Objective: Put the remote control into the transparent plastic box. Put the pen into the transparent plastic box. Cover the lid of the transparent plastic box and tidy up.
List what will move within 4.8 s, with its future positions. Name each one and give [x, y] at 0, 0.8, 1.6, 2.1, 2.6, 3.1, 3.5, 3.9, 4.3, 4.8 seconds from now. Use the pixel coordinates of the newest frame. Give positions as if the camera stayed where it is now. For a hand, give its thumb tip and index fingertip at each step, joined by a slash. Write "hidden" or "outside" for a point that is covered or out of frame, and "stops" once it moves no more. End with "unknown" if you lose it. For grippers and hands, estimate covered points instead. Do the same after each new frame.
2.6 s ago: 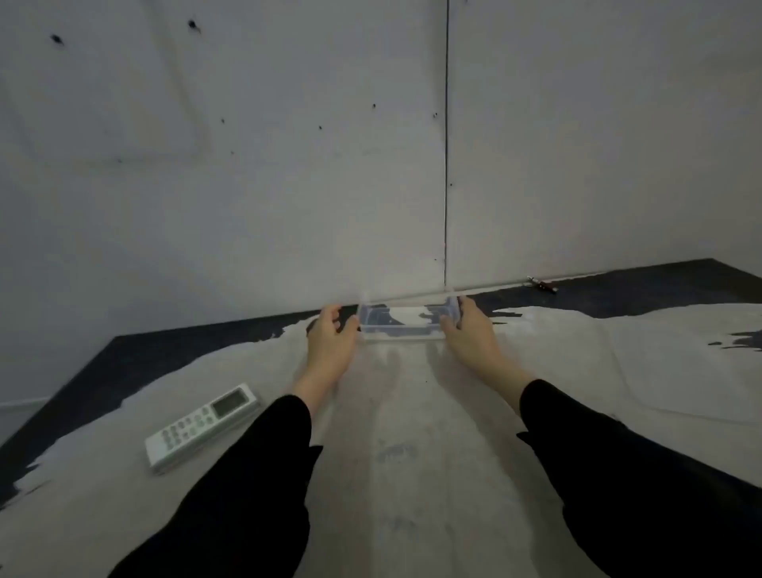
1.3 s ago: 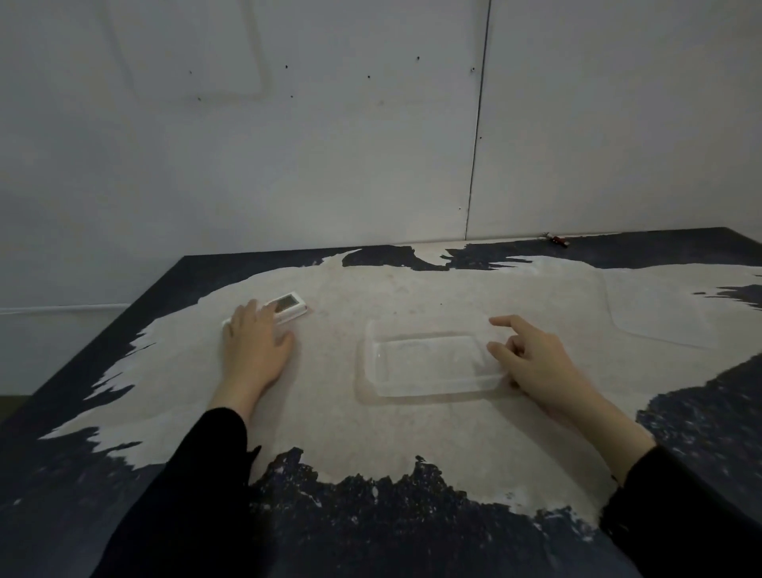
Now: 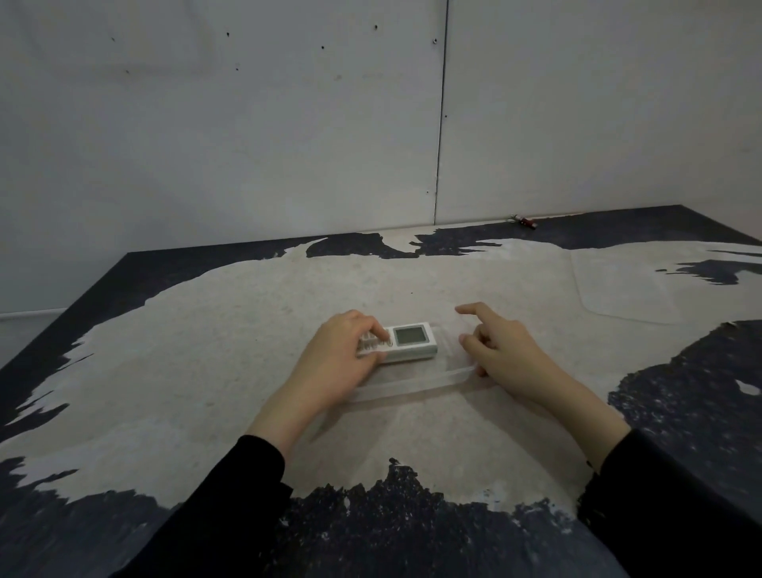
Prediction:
small red pen with key ring: [525, 223] [525, 223] [522, 219] [498, 252] [416, 329] [418, 328] [420, 339] [421, 368] [414, 378] [414, 378]
transparent plastic lid: [623, 286] [623, 286] [623, 286] [623, 286] [623, 286] [623, 286] [623, 286] [623, 286] [623, 286] [561, 302]
left hand: [385, 350]/[389, 336] [349, 320]/[357, 308] [369, 284]/[373, 274] [339, 277]/[350, 274] [401, 346]/[399, 334] [387, 340]/[389, 338] [384, 343]/[384, 343] [382, 368]/[377, 359] [368, 356]/[368, 361] [353, 336]/[357, 332]
right hand: [461, 332]/[451, 307] [474, 291]/[471, 279] [527, 221]/[533, 224] [493, 254]/[489, 254] [424, 337]/[413, 328] [429, 335]/[418, 323] [430, 340]/[421, 329] [433, 360]/[425, 359] [547, 301]/[572, 277] [519, 306]/[546, 298]

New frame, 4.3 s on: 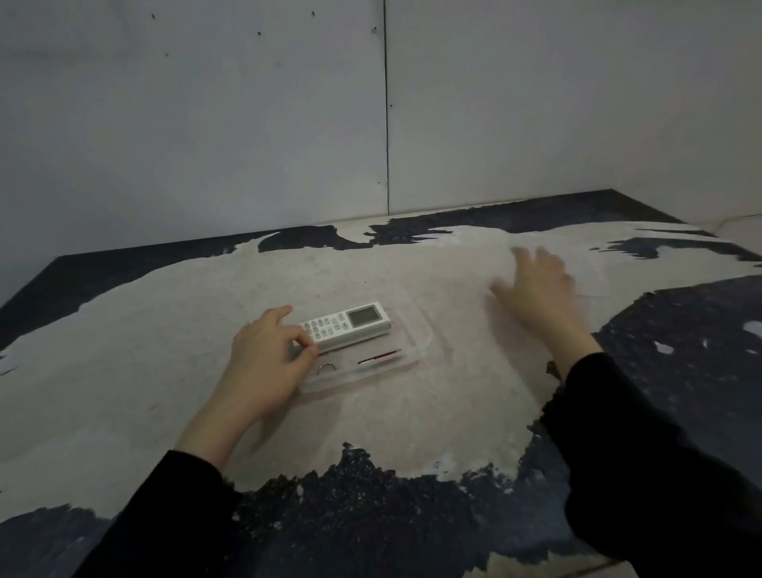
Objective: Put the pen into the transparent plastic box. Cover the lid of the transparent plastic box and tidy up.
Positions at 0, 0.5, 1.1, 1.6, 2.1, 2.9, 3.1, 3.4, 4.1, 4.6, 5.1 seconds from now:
transparent plastic box: [355, 348] [355, 348] [355, 348] [355, 348] [355, 348] [355, 348] [355, 348] [355, 348] [355, 348] [353, 344] [434, 288]
white remote control: [341, 329] [341, 329] [341, 329] [341, 329] [341, 329] [341, 329] [341, 329] [341, 329] [341, 329] [339, 331] [423, 273]
transparent plastic lid: [562, 265] [509, 284] [444, 250] [438, 253] [443, 236] [355, 333] [354, 334] [351, 335] [353, 334] [355, 326] [429, 279]
left hand: [319, 347]/[320, 352] [303, 328]/[308, 324] [306, 303]/[305, 279] [310, 306]/[308, 284] [305, 304]/[302, 281] [299, 333]/[292, 300] [322, 335]/[303, 304] [323, 335]/[309, 297] [322, 318]/[317, 294] [292, 334]/[282, 312] [403, 290]/[378, 264]
right hand: [492, 283]/[514, 259] [467, 289]/[491, 280] [506, 216]/[476, 224] [498, 229]/[474, 233] [505, 226]/[492, 228] [398, 309]/[390, 279] [387, 304]/[380, 270] [357, 335]/[355, 289] [334, 327]/[328, 293] [400, 330]/[394, 318] [417, 316]/[440, 284]

